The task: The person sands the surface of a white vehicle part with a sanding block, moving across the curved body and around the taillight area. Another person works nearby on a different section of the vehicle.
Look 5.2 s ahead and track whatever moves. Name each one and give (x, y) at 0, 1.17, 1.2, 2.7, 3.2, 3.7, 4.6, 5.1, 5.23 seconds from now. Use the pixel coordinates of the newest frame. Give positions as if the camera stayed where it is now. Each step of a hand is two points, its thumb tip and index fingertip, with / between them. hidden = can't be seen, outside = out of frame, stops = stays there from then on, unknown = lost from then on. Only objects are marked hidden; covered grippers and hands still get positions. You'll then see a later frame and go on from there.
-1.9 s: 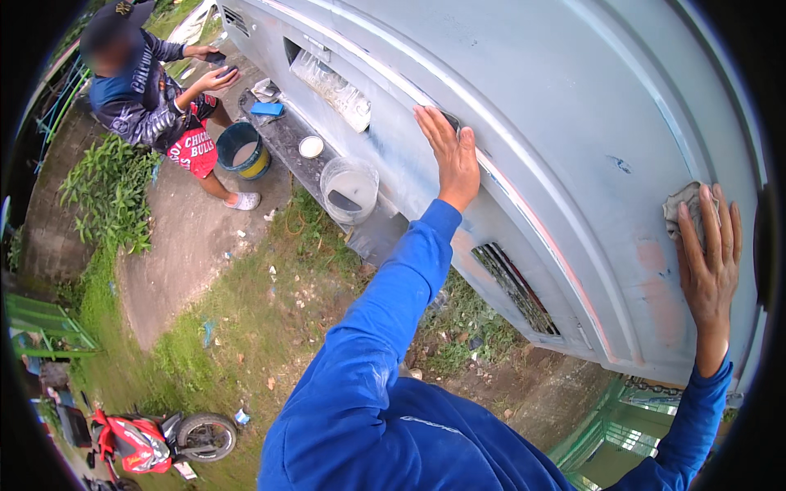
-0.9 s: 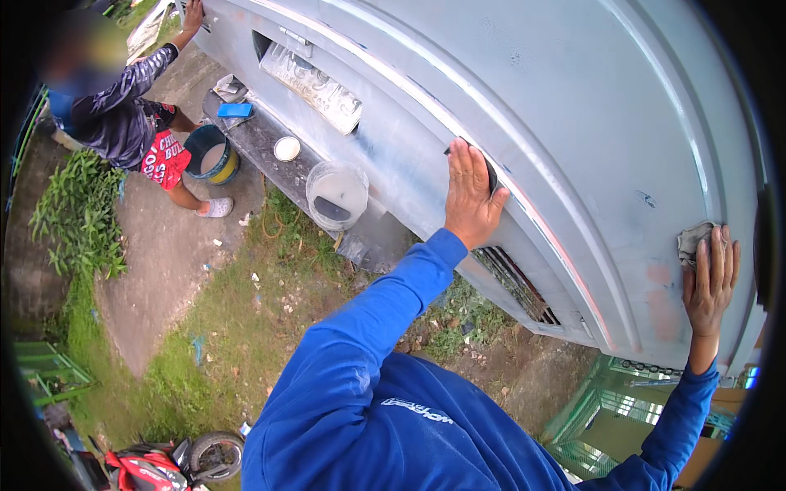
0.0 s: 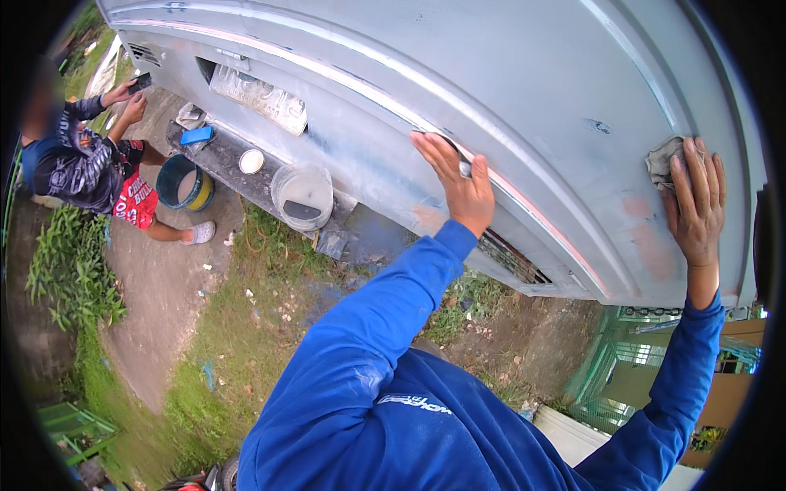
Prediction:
dark sandpaper sanding block: (452, 152) (502, 225) (517, 236) (578, 289) (426, 153) (305, 57) (263, 43) (328, 73) (360, 87)
crumpled gray rag: (667, 164) (662, 171) (662, 170) (650, 156) (653, 157) (669, 173) (675, 186) (671, 178) (673, 178)
left hand: (484, 156)/(425, 134) (494, 247)/(527, 230) (504, 259)/(537, 242) (563, 311)/(595, 292) (440, 190)/(442, 149) (326, 58)/(289, 57) (278, 38)/(252, 37) (343, 66)/(307, 68) (367, 79)/(326, 72)
right hand: (676, 182)/(673, 155) (664, 181)/(669, 163) (663, 180)/(669, 162) (668, 154)/(673, 134) (674, 169)/(677, 144) (677, 196)/(678, 174) (682, 206)/(682, 182) (678, 197)/(680, 173) (680, 196)/(681, 173)

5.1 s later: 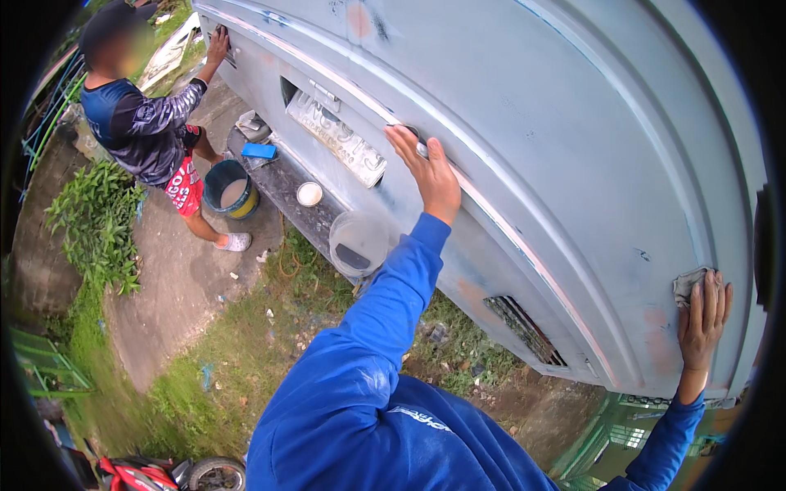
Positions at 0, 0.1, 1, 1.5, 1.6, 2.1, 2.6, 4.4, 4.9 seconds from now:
dark sandpaper sanding block: (414, 141) (443, 164) (423, 156) (442, 172) (516, 237) (455, 376) hidden (477, 403) (454, 380)
crumpled gray rag: (690, 287) (692, 288) (690, 281) (689, 274) (689, 270) (582, 292) (612, 357) (458, 405) (356, 237)
left hand: (432, 140)/(393, 128) (452, 160)/(412, 139) (440, 150)/(400, 151) (466, 172)/(417, 158) (547, 251)/(507, 219) (461, 383)/(458, 361) (327, 462)/(316, 459) (462, 399)/(467, 396) (365, 245)/(358, 238)
right hand: (692, 303)/(698, 285) (695, 303)/(699, 285) (694, 295)/(698, 277) (687, 289)/(691, 270) (687, 285)/(685, 268) (581, 320)/(576, 300) (602, 374)/(604, 360) (485, 396)/(479, 393) (453, 392)/(457, 381)

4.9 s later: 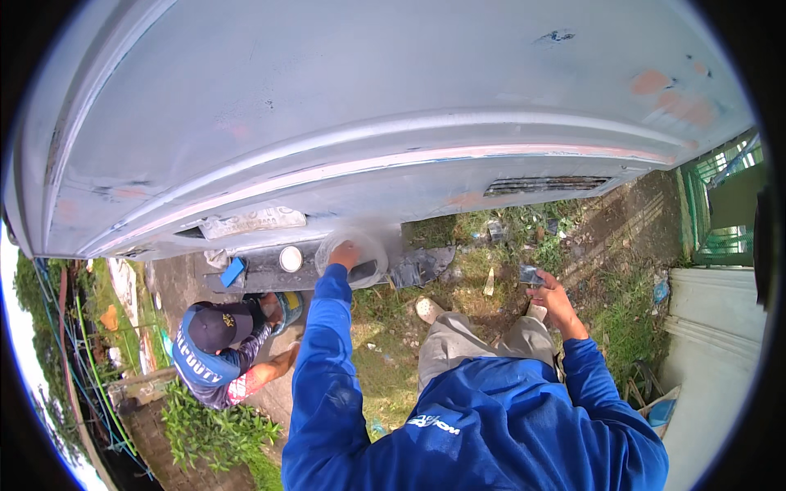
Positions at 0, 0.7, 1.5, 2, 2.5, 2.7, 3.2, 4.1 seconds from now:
dark sandpaper sanding block: (531, 276) (455, 277) (480, 255) (440, 173) (482, 190) (461, 181) (469, 188) (484, 196)
crumpled gray rag: (351, 249) (373, 236) (441, 242) (476, 151) (503, 174) (493, 171) (505, 181) (492, 175)
left hand: (362, 248)/(354, 246) (382, 244)/(377, 236) (452, 244)/(458, 225) (447, 157)/(489, 167) (476, 171)/(500, 185) (467, 168)/(490, 181) (479, 175)/(504, 190) (472, 171)/(488, 182)
right hand: (538, 288)/(535, 273) (460, 279)/(460, 267) (484, 267)/(489, 250) (421, 160)/(446, 169) (473, 185)/(486, 190) (449, 176)/(466, 177) (458, 185)/(473, 185) (484, 183)/(485, 192)

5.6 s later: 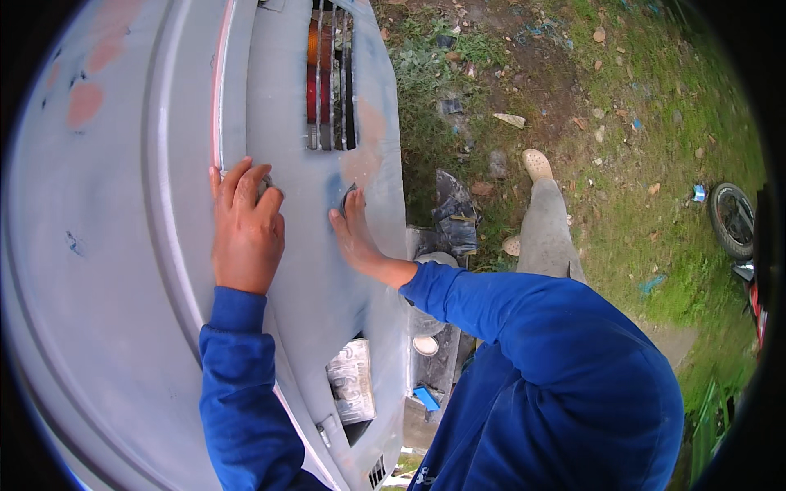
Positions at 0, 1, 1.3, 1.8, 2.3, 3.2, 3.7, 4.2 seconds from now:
dark sandpaper sanding block: (350, 196) (340, 179) (326, 181) (335, 161) (344, 159) (354, 141) (345, 150) (335, 184)
right hand: (336, 198)/(359, 176) (333, 181)/(354, 164) (317, 193)/(337, 167) (321, 175)/(343, 149) (335, 187)/(344, 153) (343, 157)/(356, 139) (330, 167)/(351, 148) (315, 192)/(340, 183)

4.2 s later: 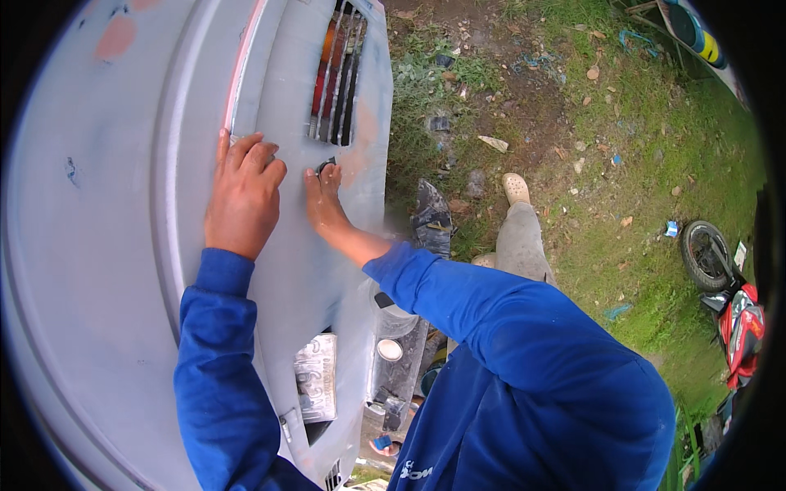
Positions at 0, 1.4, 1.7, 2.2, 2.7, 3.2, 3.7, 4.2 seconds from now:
dark sandpaper sanding block: (325, 168) (529, 88) (468, 115) (401, 279) (370, 280) (372, 114) (375, 144) (377, 162)
crumpled gray rag: (269, 157) (555, 111) (514, 126) (509, 84) (461, 22) (453, 56) (448, 74) (448, 87)
left hand: (263, 175)/(271, 172) (529, 86)/(542, 92) (466, 138)/(466, 128) (407, 264)/(407, 264) (368, 278)/(367, 276) (368, 99)/(375, 123) (375, 126)/(372, 154) (378, 146)/(374, 172)
right hand: (307, 171)/(329, 169) (533, 99)/(530, 94) (471, 98)/(468, 129) (490, 75)/(490, 82) (476, 28)/(457, 28) (491, 56)/(476, 60) (456, 74)/(445, 78) (456, 87)/(445, 90)

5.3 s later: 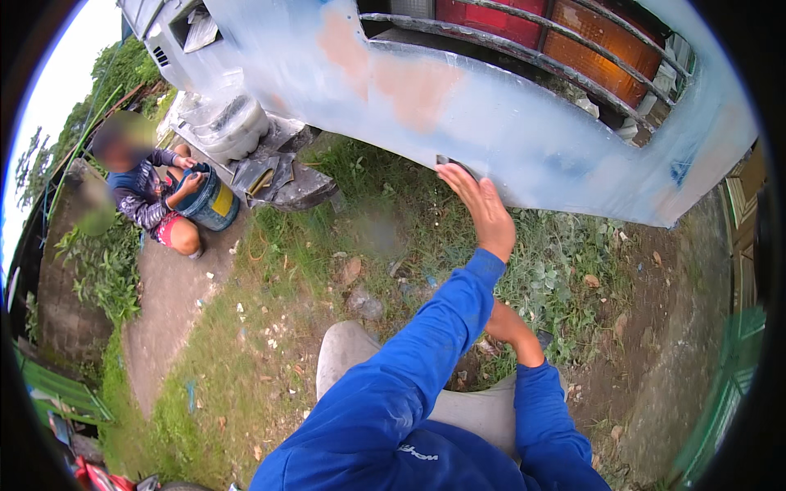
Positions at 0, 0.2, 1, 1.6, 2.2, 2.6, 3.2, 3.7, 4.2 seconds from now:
dark sandpaper sanding block: (454, 167) (396, 142) (540, 208) (472, 94) (360, 49) (383, 49) (504, 121) (545, 168) (574, 209)
left hand: (483, 180)/(447, 162) (414, 147)/(386, 139) (577, 234)/(537, 198) (519, 121)/(459, 78) (415, 56)/(355, 44) (428, 61)/(370, 38) (553, 157)/(500, 108) unknown
right hand: (477, 322)/(480, 300) (485, 324)/(493, 301) (484, 317)/(484, 300) (494, 321)/(500, 299) (479, 320)/(485, 299) (488, 318)/(493, 296) (480, 322)/(484, 296) (483, 315)/(489, 294) (486, 319)/(491, 297)

